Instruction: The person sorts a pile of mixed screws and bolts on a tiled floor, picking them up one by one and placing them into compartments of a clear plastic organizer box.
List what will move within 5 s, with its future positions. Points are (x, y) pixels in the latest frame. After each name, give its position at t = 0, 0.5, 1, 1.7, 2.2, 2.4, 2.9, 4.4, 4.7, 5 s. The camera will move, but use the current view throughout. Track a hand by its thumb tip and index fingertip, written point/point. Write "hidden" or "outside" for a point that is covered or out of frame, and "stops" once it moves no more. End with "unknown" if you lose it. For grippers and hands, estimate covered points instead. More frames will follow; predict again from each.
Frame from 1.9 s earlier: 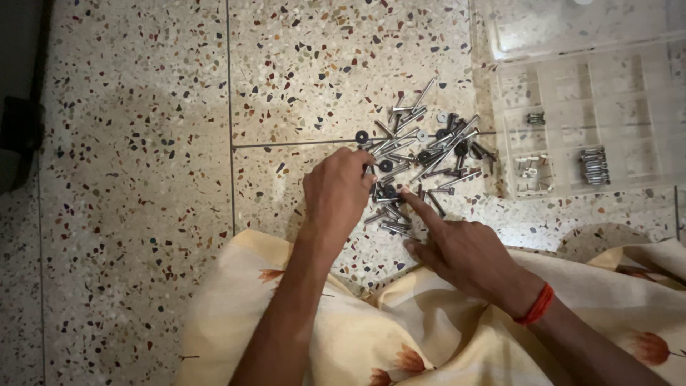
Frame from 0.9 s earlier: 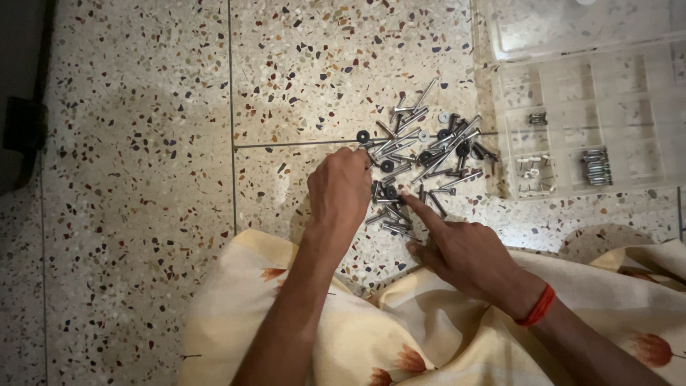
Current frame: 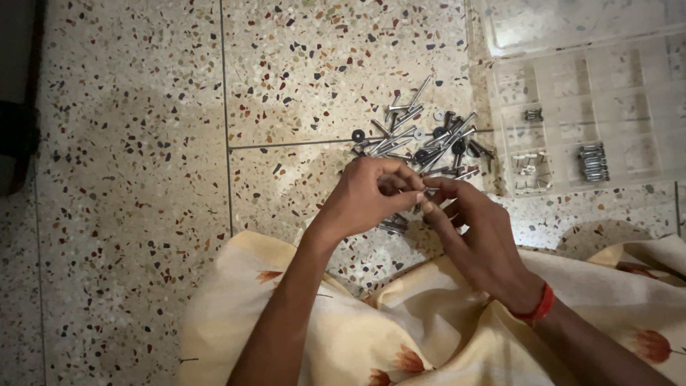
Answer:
short silver bolt: (427, 192) (424, 192) (437, 193) (562, 177) (606, 171) (605, 178) (599, 177) (595, 160) (597, 173) (597, 173)
left hand: (418, 198)/(417, 188) (420, 201)/(430, 180) (427, 202)/(433, 184) (437, 207)/(438, 186) (425, 181)/(424, 173) (425, 181)/(424, 171) (425, 180)/(424, 172) (422, 181)/(421, 176) (421, 181)/(422, 176) (416, 176)/(418, 173)
right hand: (428, 210)/(429, 184) (432, 212)/(426, 189) (439, 210)/(438, 192) (469, 208)/(463, 199) (613, 179)/(610, 176) (610, 178)/(609, 177) (609, 175)/(610, 176) (613, 181)/(585, 179) (614, 176)/(593, 172) (593, 166)/(585, 153)

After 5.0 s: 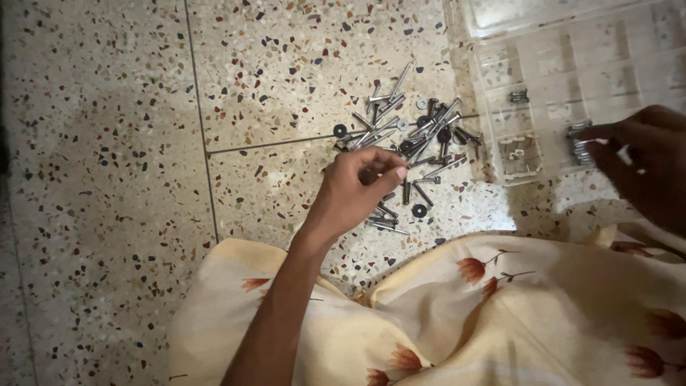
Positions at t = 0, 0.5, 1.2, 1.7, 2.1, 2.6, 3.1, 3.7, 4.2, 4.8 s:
silver socket bolt: hidden (367, 155) (367, 155) (367, 155) (367, 155) (367, 155) (367, 155) (355, 160) (356, 161) (353, 172)
left hand: (400, 173)/(402, 168) (349, 168)/(342, 148) (343, 168)/(337, 164) (360, 168)/(361, 144) (363, 173)/(365, 167) (354, 161)/(355, 149) (345, 155)/(345, 149) (362, 167)/(364, 159) (364, 173)/(367, 159) (368, 182)/(365, 174)
right hand: (582, 149)/(575, 135) (438, 240)/(445, 175) (414, 227)/(442, 151) (408, 238)/(414, 166) (405, 225)/(417, 155) (398, 226)/(402, 162) (404, 236)/(387, 180) (404, 237)/(382, 189) (401, 230)/(399, 167) (402, 236)/(397, 174)

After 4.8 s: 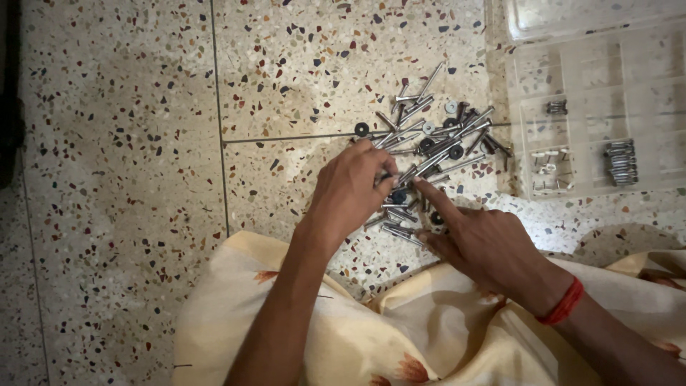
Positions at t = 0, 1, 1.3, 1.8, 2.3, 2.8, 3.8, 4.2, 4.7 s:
silver socket bolt: (386, 175) (407, 178) (406, 177) (431, 202) (428, 199) (437, 198) (592, 145) (583, 145) (589, 142)
left hand: (391, 183)/(388, 175) (401, 181)/(399, 174) (408, 193)/(411, 176) (417, 212)/(421, 184) (419, 206)/(423, 181) (433, 203)/(429, 179) (425, 178)/(410, 181) stops
right hand: (422, 241)/(421, 177) (420, 238)/(417, 176) (432, 221)/(436, 179) (437, 216)/(431, 198) (441, 214)/(431, 198) (444, 212)/(441, 198) (594, 147)/(600, 135) (585, 148)/(587, 138) (581, 156)/(588, 150)

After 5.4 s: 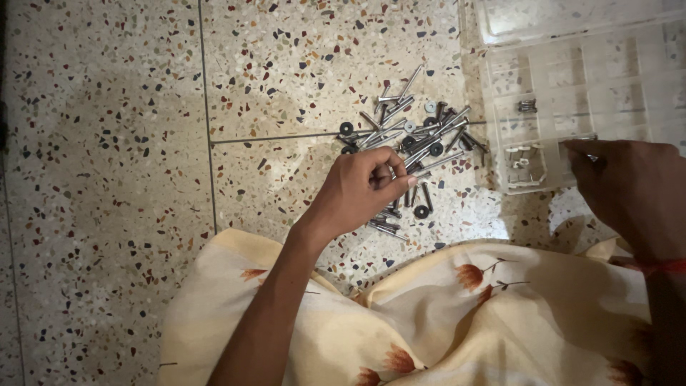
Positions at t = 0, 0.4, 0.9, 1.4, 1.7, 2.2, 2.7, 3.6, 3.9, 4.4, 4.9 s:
left hand: (411, 181)/(396, 183) (375, 159)/(362, 159) (341, 184)/(325, 176) (360, 186)/(325, 179) (380, 165)/(375, 148) (383, 174)/(384, 140) (400, 176)/(403, 140) (376, 170)/(367, 123) (378, 164)/(373, 137) (363, 157)/(342, 123) (361, 158)/(331, 114)
right hand: (572, 151)/(575, 145) (556, 159)/(561, 144) (409, 261)/(438, 192) (403, 245)/(429, 172) (408, 223)/(426, 154) (409, 225)/(412, 160) (410, 221)/(421, 156) (408, 220)/(426, 150) (409, 222)/(428, 151) (409, 223)/(437, 151) (418, 203)/(486, 137)

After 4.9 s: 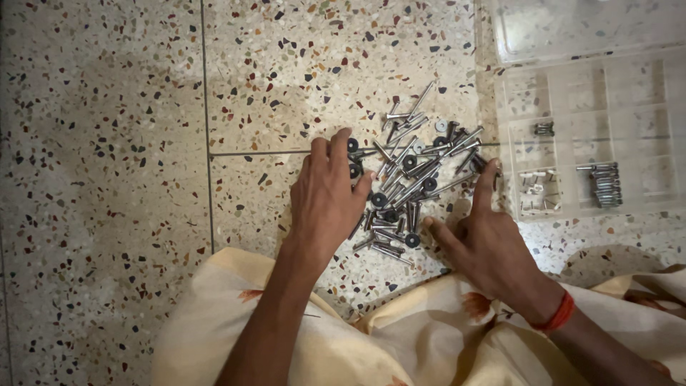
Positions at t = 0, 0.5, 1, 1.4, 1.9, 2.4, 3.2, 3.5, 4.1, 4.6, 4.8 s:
left hand: (370, 175)/(341, 129) (369, 175)/(341, 127) (369, 177)/(342, 134) (355, 188)/(352, 139) (356, 198)/(342, 188) (381, 193)/(378, 180) (352, 242)/(336, 228) (363, 217)/(351, 212) (363, 200)/(357, 196) (366, 191)/(356, 174) (370, 191)/(365, 176)
right hand: (427, 222)/(497, 157) (430, 224)/(503, 162) (424, 234)/(482, 161) (427, 235)/(467, 161) (405, 290)/(391, 274) (402, 272)/(390, 229) (416, 258)/(428, 252) (420, 254)/(417, 226) (421, 249)/(419, 204) (410, 254)/(413, 201) (409, 249)/(420, 185)

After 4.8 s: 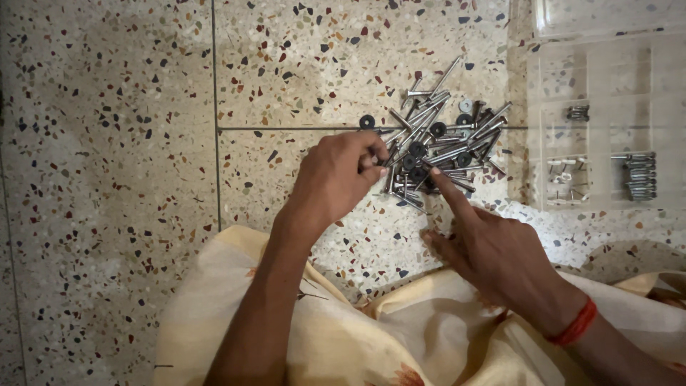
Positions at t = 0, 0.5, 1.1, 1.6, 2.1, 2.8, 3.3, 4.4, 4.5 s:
left hand: (384, 175)/(380, 159) (396, 177)/(406, 138) (405, 191)/(415, 164) (401, 176)/(402, 142) (404, 173)/(401, 157) (385, 153)/(383, 135) (373, 144)/(370, 121) (375, 143)/(372, 138) (374, 143)/(370, 135)
right hand: (423, 237)/(438, 170) (422, 243)/(429, 170) (424, 236)/(439, 166) (426, 237)/(435, 172) (424, 237)/(436, 169) (419, 239)/(418, 175) (424, 238)/(435, 167) stops

